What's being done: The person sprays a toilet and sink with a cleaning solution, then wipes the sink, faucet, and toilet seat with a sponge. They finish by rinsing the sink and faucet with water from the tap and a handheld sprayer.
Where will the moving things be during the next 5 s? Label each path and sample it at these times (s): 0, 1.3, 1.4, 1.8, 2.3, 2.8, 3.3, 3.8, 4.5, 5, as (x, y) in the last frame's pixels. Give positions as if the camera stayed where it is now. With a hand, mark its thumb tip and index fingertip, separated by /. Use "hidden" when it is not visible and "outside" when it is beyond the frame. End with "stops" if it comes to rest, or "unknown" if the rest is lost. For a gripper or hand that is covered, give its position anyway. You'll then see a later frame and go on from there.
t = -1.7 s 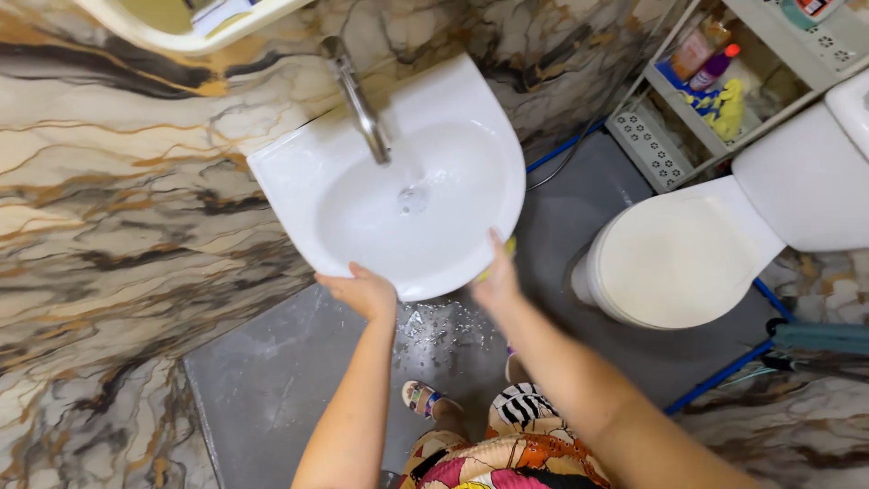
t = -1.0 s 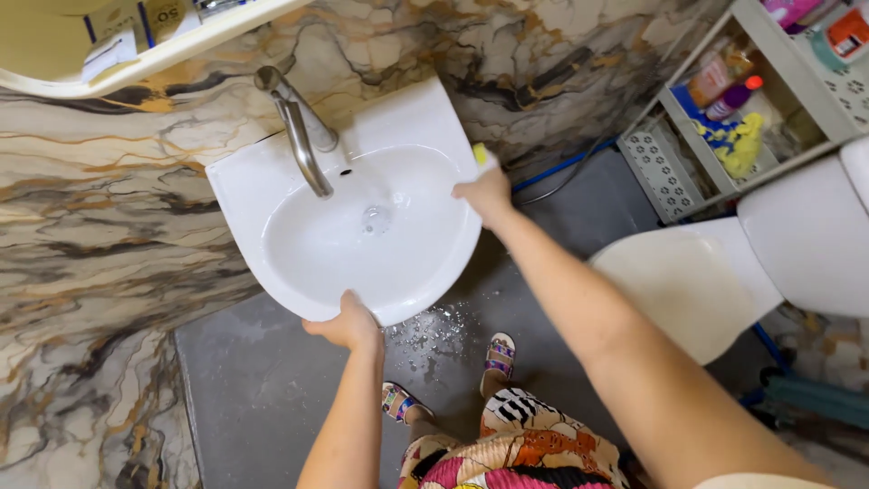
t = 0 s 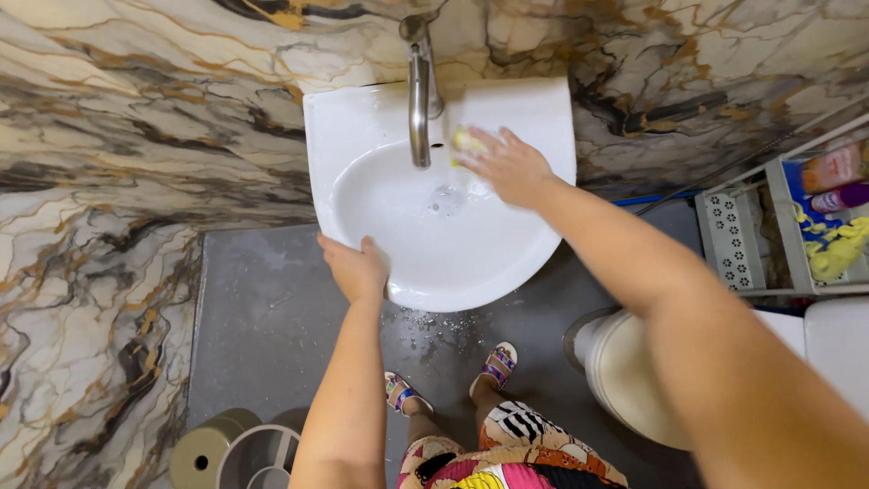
yellow and green sponge: (466, 145) (518, 218) (539, 177) (460, 104) (451, 202) (420, 188) (425, 203) (434, 59) (465, 79) (493, 97)
left hand: (367, 239)/(315, 236) (352, 236)/(312, 226) (351, 236)/(311, 226) (345, 238)/(306, 227) (338, 234)/(301, 224) (336, 244)/(299, 229) (332, 239)/(294, 221) (335, 236)/(298, 217) (330, 235)/(292, 218) (328, 233)/(290, 215)
right hand: (493, 180)/(462, 157) (515, 231)/(518, 220) (532, 214)/(528, 200) (461, 149)/(459, 116) (464, 193)/(459, 188) (410, 209)/(417, 171) (432, 215)/(425, 198) (461, 84)/(460, 87) (543, 33)/(543, 4) (475, 113)/(503, 89)

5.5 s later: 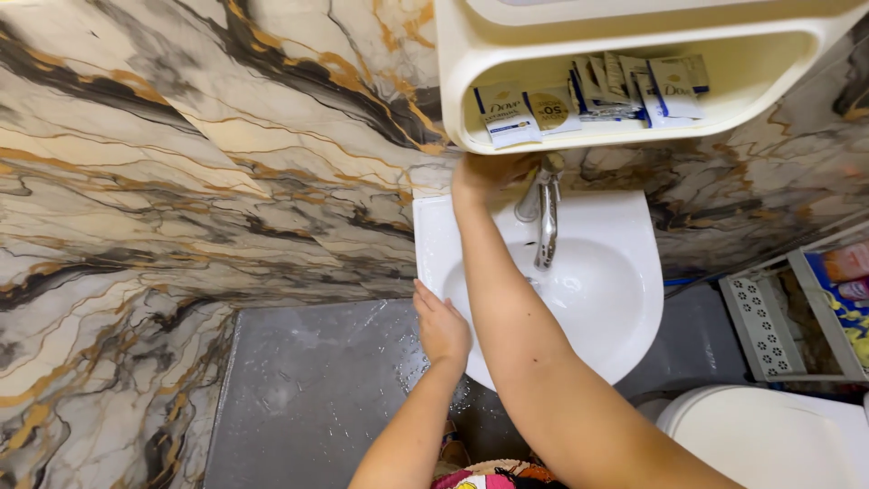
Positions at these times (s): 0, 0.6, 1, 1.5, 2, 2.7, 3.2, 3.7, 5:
yellow and green sponge: (525, 168) (437, 144) (505, 155) (482, 200) (433, 282) (470, 294) (580, 213) (541, 223) (496, 264)
left hand: (447, 300)/(414, 281) (448, 297)/(413, 276) (448, 295)/(414, 273) (447, 296)/(413, 273) (405, 292)/(426, 278) (458, 320)/(424, 295) (458, 337)/(415, 303) (450, 332)/(411, 303) (460, 324)/(437, 299)
right hand: (469, 151)/(513, 137) (419, 186)/(442, 140) (458, 161)/(506, 147) (474, 218)/(484, 193) (451, 299)/(435, 283) (493, 310)/(475, 296) (582, 238)/(579, 221) (558, 239)/(546, 227) (515, 269)/(517, 257)

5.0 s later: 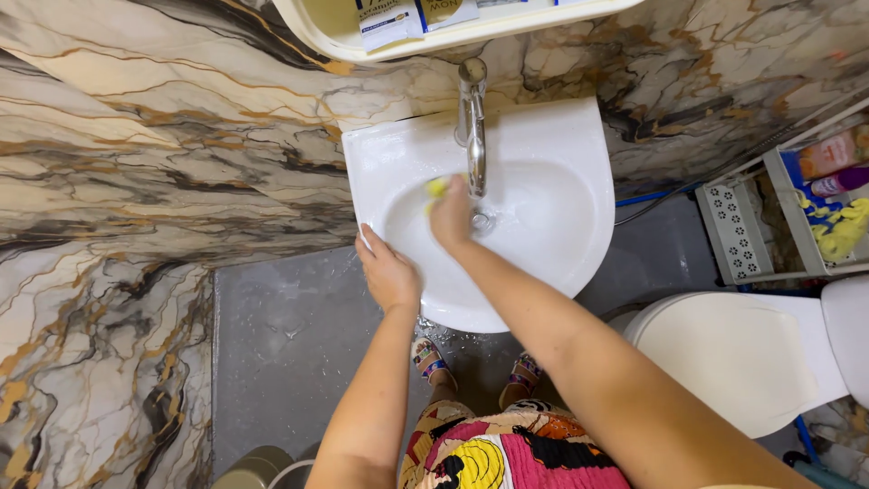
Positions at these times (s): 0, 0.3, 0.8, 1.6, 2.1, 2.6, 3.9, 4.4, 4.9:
yellow and green sponge: (439, 192) (468, 200) (503, 196) (588, 154) (567, 226) (547, 292) (496, 276) (459, 254) (431, 237)
left hand: (390, 249)/(363, 226) (388, 246)/(362, 222) (388, 240)/(353, 218) (417, 277)/(369, 287) (416, 278)/(370, 288) (414, 256)/(369, 261) (424, 313)/(418, 302) (393, 331)/(388, 321) (389, 319)/(386, 312)
right hand: (458, 194)/(461, 182) (477, 204)/(468, 200) (500, 218)/(486, 211) (572, 174)/(583, 150) (588, 119)/(556, 138) (548, 256)/(558, 246) (492, 298)/(494, 259) (388, 220)/(397, 208) (434, 249)/(445, 233)

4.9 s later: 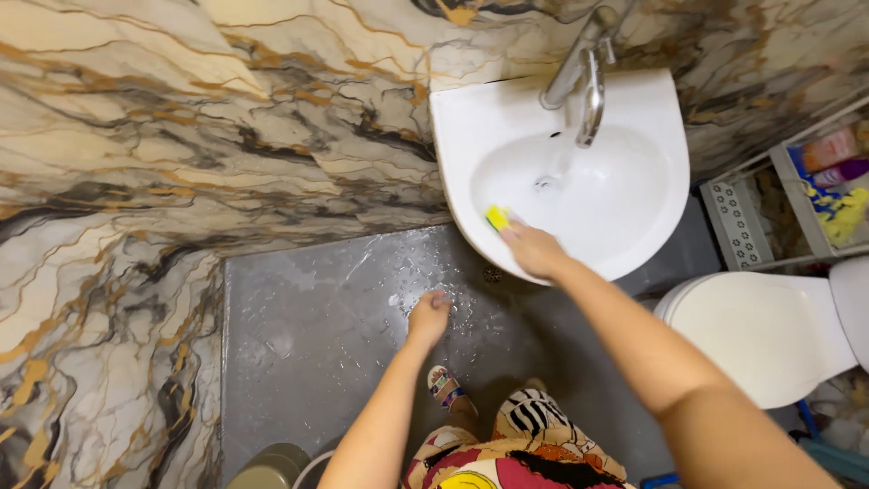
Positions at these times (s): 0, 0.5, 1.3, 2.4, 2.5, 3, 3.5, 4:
yellow and green sponge: (500, 219) (511, 214) (563, 245) (561, 212) (565, 206) (589, 192) (751, 166) (687, 182)
left hand: (446, 303)/(440, 295) (510, 258)/(509, 243) (535, 244)/(505, 214) (556, 103)/(540, 37) (568, 88)/(555, 13) (590, 183)/(566, 178) (766, 162)/(756, 154) (703, 173)/(687, 164)
right hand: (506, 230)/(512, 216) (528, 238)/(520, 214) (583, 254)/(582, 248) (561, 223)/(544, 207) (566, 210)/(553, 200) (602, 197)/(591, 182) outside (761, 106)/(736, 87)

